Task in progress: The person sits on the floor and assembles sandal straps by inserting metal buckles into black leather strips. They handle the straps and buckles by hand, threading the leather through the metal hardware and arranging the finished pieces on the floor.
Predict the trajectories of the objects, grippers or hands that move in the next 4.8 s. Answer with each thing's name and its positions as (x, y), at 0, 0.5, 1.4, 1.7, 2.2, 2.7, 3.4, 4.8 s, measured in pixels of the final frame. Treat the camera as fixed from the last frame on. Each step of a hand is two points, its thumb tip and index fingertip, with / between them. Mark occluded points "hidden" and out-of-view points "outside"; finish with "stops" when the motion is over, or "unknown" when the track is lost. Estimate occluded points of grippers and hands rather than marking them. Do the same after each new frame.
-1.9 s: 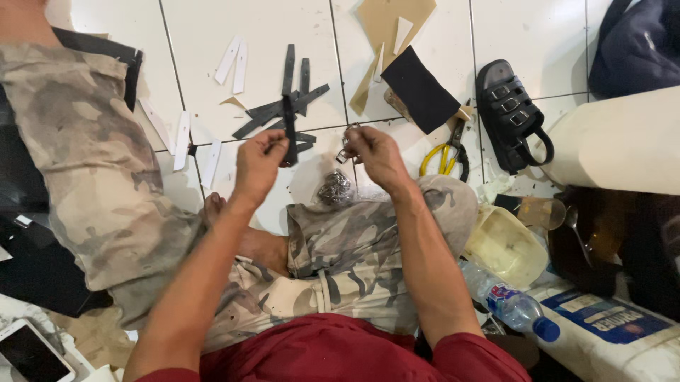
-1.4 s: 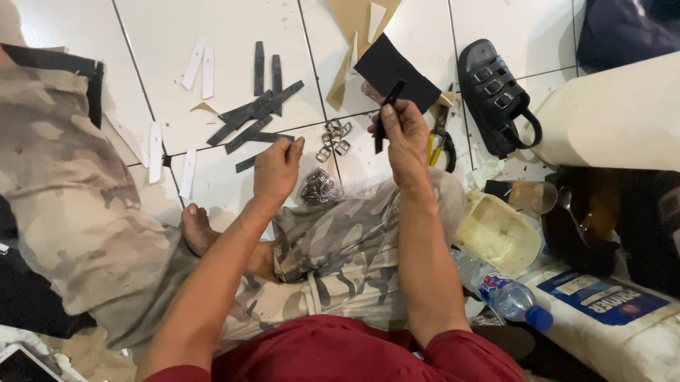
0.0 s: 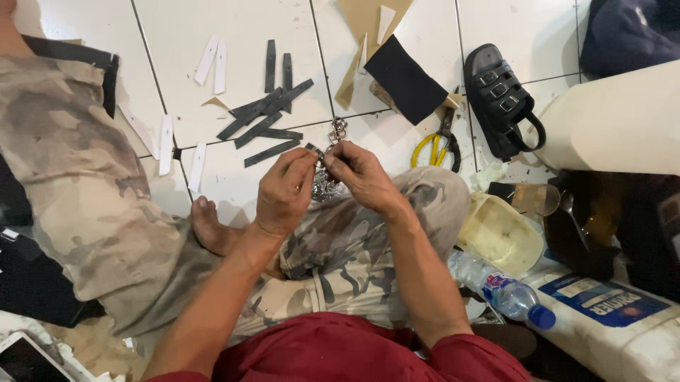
black leather strap: (322, 157) (316, 164) (304, 165) stops
silver metal buckle: (319, 158) (314, 163) (306, 166) (305, 164) (302, 162) stops
left hand: (313, 161)/(316, 156) (307, 157)/(311, 153) (301, 159)/(300, 153) (298, 160)/(299, 152) (307, 161)/(311, 156) (291, 152)/(292, 147) (296, 159)/(296, 152) (299, 161)/(298, 151)
right hand: (326, 161)/(324, 162) (318, 166)/(317, 169) (312, 174)/(310, 163) (313, 178)/(313, 154) (310, 164)/(313, 165) (310, 169)/(309, 164) (315, 164)/(312, 154) (304, 169)/(308, 161)

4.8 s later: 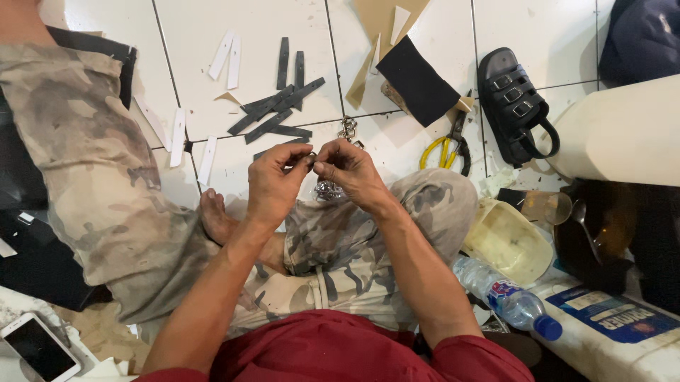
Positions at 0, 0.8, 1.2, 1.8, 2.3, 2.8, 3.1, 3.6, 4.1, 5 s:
left hand: (308, 158)/(308, 148) (306, 164)/(317, 155) (301, 163)/(298, 147) (291, 158)/(283, 141) (282, 151)/(283, 140) (302, 156)/(307, 146) (302, 159)/(303, 146) (308, 166)/(301, 153) (308, 167)/(300, 156) (314, 177)/(316, 175)
right hand: (313, 167)/(317, 158) (315, 168)/(324, 159) (301, 177)/(307, 153) (306, 171)/(308, 154) (315, 164)/(315, 151) (313, 168)/(315, 156) (316, 164)/(316, 152) (314, 166)/(320, 151) (317, 170)/(327, 159) (325, 165)/(337, 155)

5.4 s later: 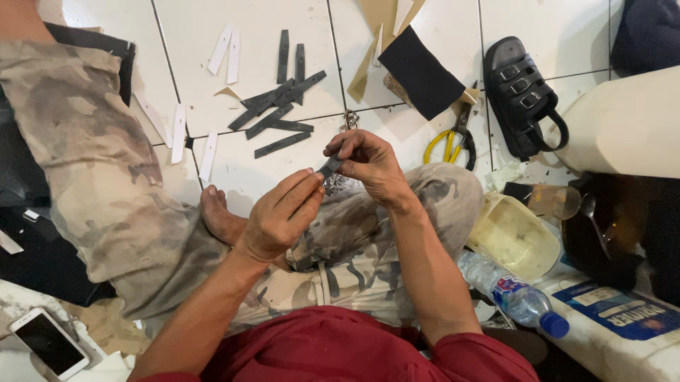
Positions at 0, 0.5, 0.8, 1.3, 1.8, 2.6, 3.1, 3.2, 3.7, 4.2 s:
black leather strap: (330, 167) (327, 168) (322, 176) (306, 183) (305, 171) (291, 177) (335, 96) (347, 87) (337, 69) (337, 69)
silver metal buckle: hidden hidden (316, 176) hidden hidden (282, 174) (333, 87) (346, 74) (334, 49) (334, 49)
black leather strap: (251, 114) (251, 114) (251, 114) (251, 114) (251, 114) (251, 114) (251, 114) (251, 114) (247, 115) (203, 99)
left hand: (323, 186)/(323, 191) (320, 183)/(320, 183) (309, 183)/(309, 177) (302, 179)/(301, 173) (299, 174)/(305, 162) (283, 175)/(284, 163) (241, 119)/(236, 104) (248, 123)/(239, 106) (233, 120)/(240, 115) (187, 112)/(190, 101)
right hand: (333, 166)/(344, 156) (330, 169)/(339, 156) (318, 180)/(314, 164) (311, 183)/(315, 179) (309, 176)/(311, 178) (291, 176)/(299, 178) (329, 105)/(329, 101) (340, 93)/(342, 89) (337, 93)/(335, 86) (271, 128)/(268, 113)

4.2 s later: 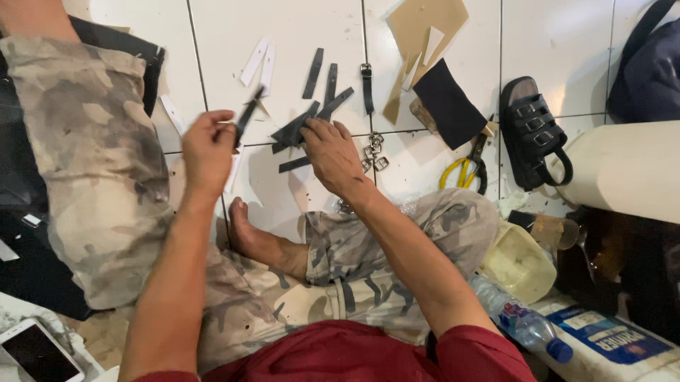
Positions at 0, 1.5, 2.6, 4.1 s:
black leather strap: (246, 115) (424, 163) (385, 195) (362, 204)
silver metal buckle: hidden hidden (374, 183) (345, 185)
left hand: (229, 126)/(231, 116) (379, 175)/(370, 171) (374, 193)/(371, 185) (342, 180)/(339, 178)
right hand: (305, 147)/(303, 131) (425, 149)/(424, 144) (376, 181)/(373, 180) (355, 204)/(353, 196)

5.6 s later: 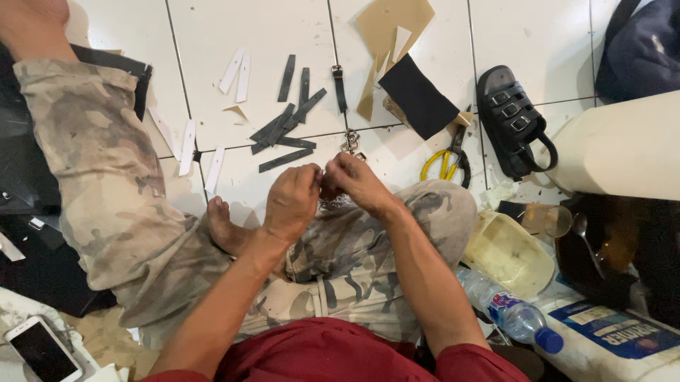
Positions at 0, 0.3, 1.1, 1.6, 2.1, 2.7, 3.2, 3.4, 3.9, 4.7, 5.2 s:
black leather strap: hidden (318, 170) (317, 171) (315, 171) (317, 173) (319, 179) (304, 175) (310, 173) (315, 172) stops
silver metal buckle: (321, 173) (316, 167) (314, 167) (307, 164) (311, 165) (310, 169) (299, 172) (306, 172) (312, 169) stops
left hand: (317, 177)/(317, 172) (311, 162)/(309, 161) (320, 173)/(311, 160) (308, 165)/(304, 154) (310, 165)/(306, 157) (306, 166)/(302, 161) (295, 164)/(286, 159) (303, 164)/(296, 159) (309, 169)/(311, 162) (310, 176)/(322, 167) (308, 166)/(305, 159)
right hand: (324, 165)/(325, 174) (319, 177)/(321, 170) (317, 179)/(319, 178) (320, 176)/(318, 175) (319, 179)/(320, 175) (329, 163)/(326, 168) (314, 184)/(318, 185) (313, 177)/(317, 160) (313, 177)/(319, 172) (318, 180)/(327, 173) (305, 185)/(310, 159)

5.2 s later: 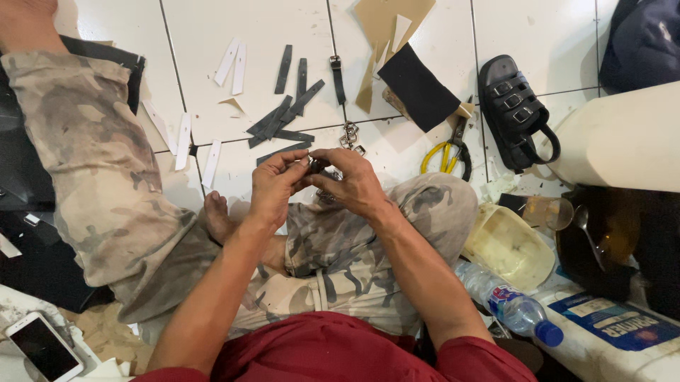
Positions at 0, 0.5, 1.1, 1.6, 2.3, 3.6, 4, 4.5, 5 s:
black leather strap: (317, 166) (310, 165) (306, 160) (316, 163) (310, 165) (323, 172) (320, 172) (319, 173) (306, 187)
silver metal buckle: (311, 160) (318, 168) (312, 164) (315, 161) (311, 163) hidden hidden hidden (302, 186)
left hand: (306, 161)/(304, 154) (290, 153)/(286, 141) (286, 155)/(288, 142) (310, 165)/(310, 152) (300, 159)/(310, 151) (317, 188)/(319, 186) (314, 184)/(316, 184) (310, 184)/(312, 183) (304, 191)/(301, 180)
right hand: (304, 180)/(309, 154) (307, 175)/(311, 157) (314, 172)/(316, 155) (314, 174)/(315, 157) (315, 170)/(315, 165) (321, 176)/(331, 164) (320, 177)/(331, 166) (319, 178)/(327, 166) (309, 194)/(311, 193)

